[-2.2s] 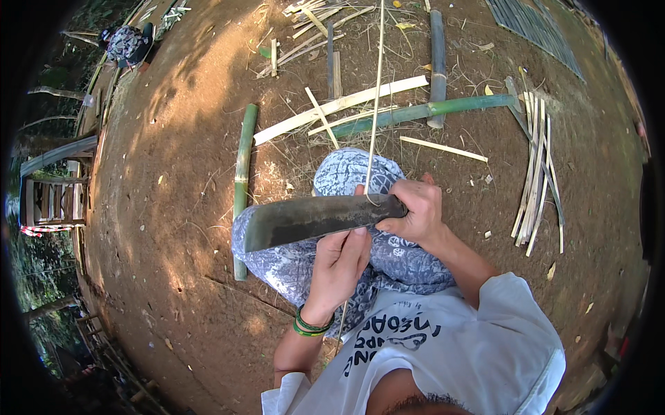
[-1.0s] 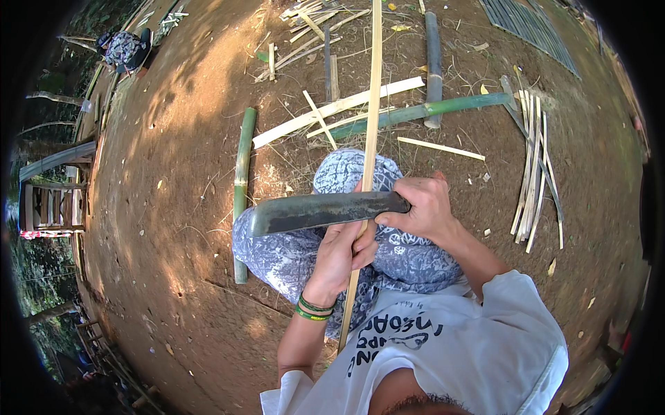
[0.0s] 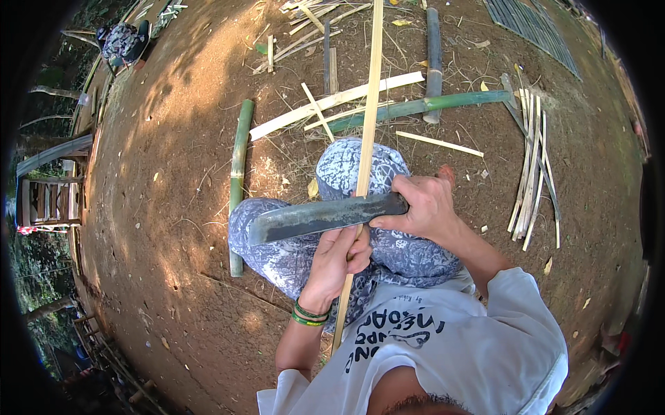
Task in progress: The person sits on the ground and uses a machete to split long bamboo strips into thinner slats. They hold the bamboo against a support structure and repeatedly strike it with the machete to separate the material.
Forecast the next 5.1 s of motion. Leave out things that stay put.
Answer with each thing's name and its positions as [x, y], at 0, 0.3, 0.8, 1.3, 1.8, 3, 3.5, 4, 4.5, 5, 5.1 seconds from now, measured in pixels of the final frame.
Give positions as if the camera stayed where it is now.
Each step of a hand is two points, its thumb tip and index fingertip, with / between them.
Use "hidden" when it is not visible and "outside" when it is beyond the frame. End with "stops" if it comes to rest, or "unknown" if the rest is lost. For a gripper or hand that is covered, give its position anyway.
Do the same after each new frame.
dark steel machete: [332, 215] [336, 186] [334, 188] [418, 62] [329, 190] [454, 54] [334, 199] [333, 204] [334, 210] [418, 69] [379, 118]
long pale bamboo strip: [363, 187] [356, 204] [354, 207] [340, 204] [362, 168] [357, 217] [363, 173] [365, 179] [357, 193] [325, 201] [336, 196]
left hand: [353, 221]/[361, 195] [343, 247]/[349, 220] [344, 247]/[348, 219] [326, 270]/[337, 244] [362, 195]/[369, 178] [346, 281]/[353, 254] [367, 206]/[357, 165] [362, 214]/[363, 184] [353, 247]/[350, 214] [330, 282]/[335, 251] [338, 252]/[345, 222]
right hand: [370, 222]/[405, 197] [376, 206]/[409, 188] [374, 207]/[405, 188] [445, 111]/[452, 126] [373, 207]/[407, 192] [465, 93]/[464, 111] [376, 215]/[411, 197] [373, 215]/[407, 197] [373, 219]/[410, 197] [443, 120]/[451, 136] [427, 157]/[439, 158]

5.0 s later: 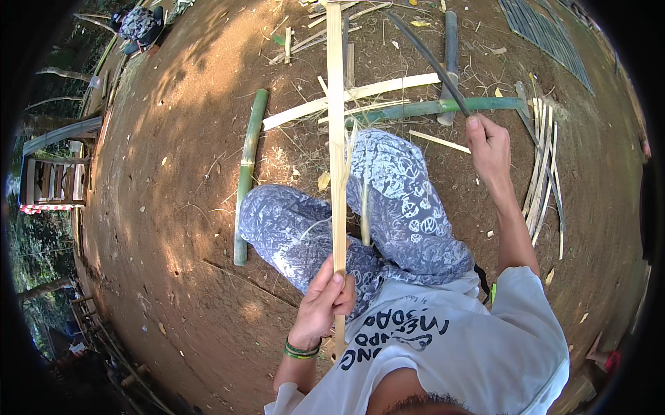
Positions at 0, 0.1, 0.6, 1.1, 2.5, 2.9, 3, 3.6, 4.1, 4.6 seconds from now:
dark steel machete: [437, 68] [397, 113] [346, 209] [348, 215] [359, 186] [357, 204] [364, 197] [472, 58] [349, 194] [351, 173]
long pale bamboo strip: [339, 192] [350, 187] [369, 171] [357, 186] [381, 187] [387, 175] [382, 166] [368, 179] [386, 167] [381, 156]
left hand: [339, 274]/[346, 243] [349, 244]/[357, 214] [369, 213]/[365, 177] [355, 250]/[360, 219] [373, 220]/[375, 194] [376, 220]/[385, 198] [370, 223]/[377, 196] [359, 230]/[366, 204] [381, 199]/[377, 163] [374, 203]/[383, 180]
right hand: [460, 120]/[465, 137] [444, 154]/[453, 157] [386, 223]/[420, 198] [393, 211]/[426, 193] [399, 203]/[432, 189] [401, 209]/[435, 188] [407, 203]/[441, 177] [487, 105]/[475, 120] [392, 209]/[424, 189] [392, 193]/[427, 174]

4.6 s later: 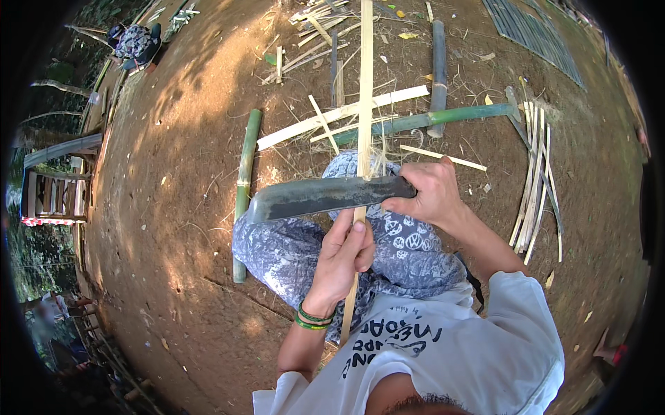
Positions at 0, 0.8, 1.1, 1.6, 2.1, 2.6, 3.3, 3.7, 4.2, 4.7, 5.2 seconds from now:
dark steel machete: [337, 194] [364, 131] [451, 3] [325, 207] [325, 220] [342, 147] [412, 35] [331, 98] [439, 12] [310, 204] [311, 206]
long pale bamboo strip: [364, 176] [368, 204] [344, 215] [356, 180] [359, 187] [367, 200] [340, 212] [345, 184] [341, 189] [346, 176] [343, 174]
left hand: [359, 223]/[367, 199] [360, 260]/[359, 221] [335, 288]/[336, 252] [342, 215]/[366, 203] [353, 221]/[358, 189] [352, 242]/[355, 210] [328, 266]/[333, 237] [351, 212]/[340, 185] [343, 214]/[344, 191] [337, 199]/[341, 165] [336, 213]/[353, 216]
right hand: [376, 212]/[411, 191] [410, 137]/[435, 125] [476, 41]/[480, 69] [371, 216]/[384, 187] [371, 221]/[378, 179] [388, 190]/[392, 153] [426, 95]/[415, 99] [358, 184]/[358, 169] [424, 83]/[427, 97] [360, 218]/[366, 165] [361, 219]/[364, 165]

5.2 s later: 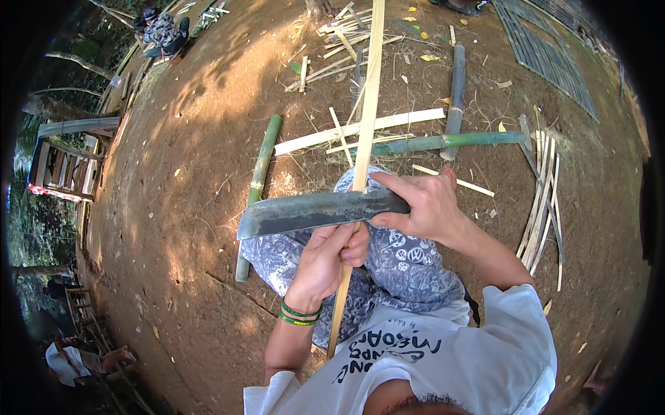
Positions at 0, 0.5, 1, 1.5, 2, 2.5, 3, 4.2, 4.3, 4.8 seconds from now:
dark steel machete: [326, 211] [329, 211] [413, 69] [334, 223] [338, 212] [342, 231] [471, 53] [365, 140] [345, 183] [429, 64]
long pale bamboo strip: [359, 184] [358, 184] [350, 205] [371, 193] [368, 190] [366, 199] [345, 226] [376, 216] [368, 217] [355, 232]
left hand: [349, 219]/[364, 224] [347, 226]/[358, 231] [338, 268]/[343, 233] [358, 218]/[366, 192] [357, 225]/[361, 244] [353, 247]/[368, 247] [338, 273]/[343, 243] [363, 246]/[367, 209] [359, 244]/[363, 208] [339, 273]/[353, 242]
right hand: [371, 228]/[380, 178] [375, 222]/[384, 171] [444, 121]/[446, 120] [379, 236]/[389, 195] [384, 226]/[395, 181] [389, 227]/[401, 179] [482, 102]/[473, 110] [401, 185]/[412, 159] [392, 204]/[403, 174] [449, 116]/[453, 123]

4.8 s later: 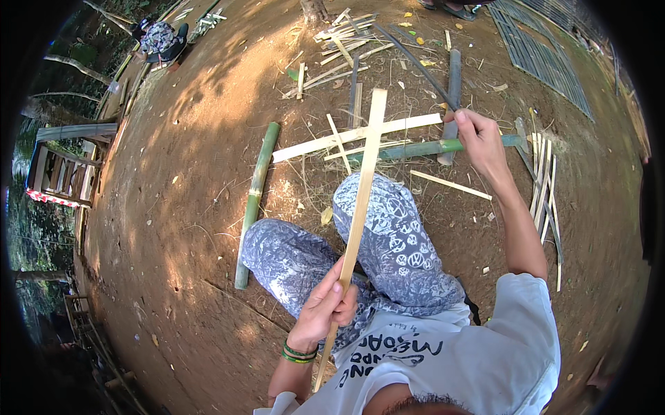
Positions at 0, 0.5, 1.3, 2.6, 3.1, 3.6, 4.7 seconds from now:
dark steel machete: [424, 71] [357, 102] [377, 166] [339, 260] [357, 219] [411, 140] [348, 233]
long pale bamboo strip: [354, 239] [370, 222] [367, 214] [370, 235] [363, 271] [349, 249] [376, 227]
left hand: [339, 280]/[352, 248] [372, 245]/[373, 239] [365, 232]/[365, 199] [330, 253]/[365, 238] [331, 299]/[359, 282] [337, 277]/[348, 256] [372, 237]/[384, 255]
right hand: [445, 122]/[448, 129] [379, 176]/[383, 174] [420, 196]/[423, 166] [375, 271]/[386, 209] [393, 244]/[404, 197] [438, 193]/[437, 170] [386, 246]/[397, 191]

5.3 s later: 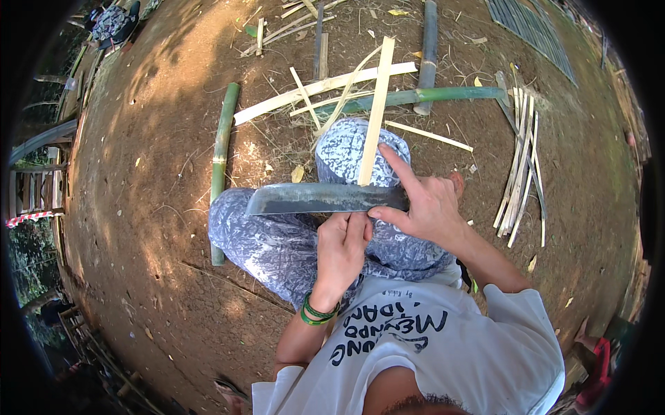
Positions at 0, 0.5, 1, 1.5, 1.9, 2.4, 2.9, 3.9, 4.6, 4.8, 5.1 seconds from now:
dark steel machete: [329, 198] [330, 193] [331, 200] [359, 140] [465, 105] [337, 177] [336, 171] [363, 130] [335, 181] [334, 176] [334, 175]
long pale bamboo strip: [362, 192] [353, 217] [341, 248] [330, 307] [323, 263] [364, 177] [360, 191] [354, 245] [367, 181] [365, 186] [361, 191]
left hand: [360, 211]/[367, 233] [350, 239]/[361, 245] [339, 274]/[348, 278] [326, 321]/[334, 324] [323, 298]/[335, 300] [364, 185]/[374, 208] [363, 199]/[371, 212] [351, 262]/[362, 264] [364, 194]/[369, 205] [367, 193]/[366, 200] [362, 202]/[362, 210]
right hand: [373, 215]/[388, 146] [373, 215]/[390, 146] [374, 215]/[393, 146] [400, 177]/[417, 130] [466, 158]/[448, 131] [383, 199]/[398, 142] [380, 197]/[397, 138] [405, 169]/[410, 133] [381, 201]/[394, 142] stops

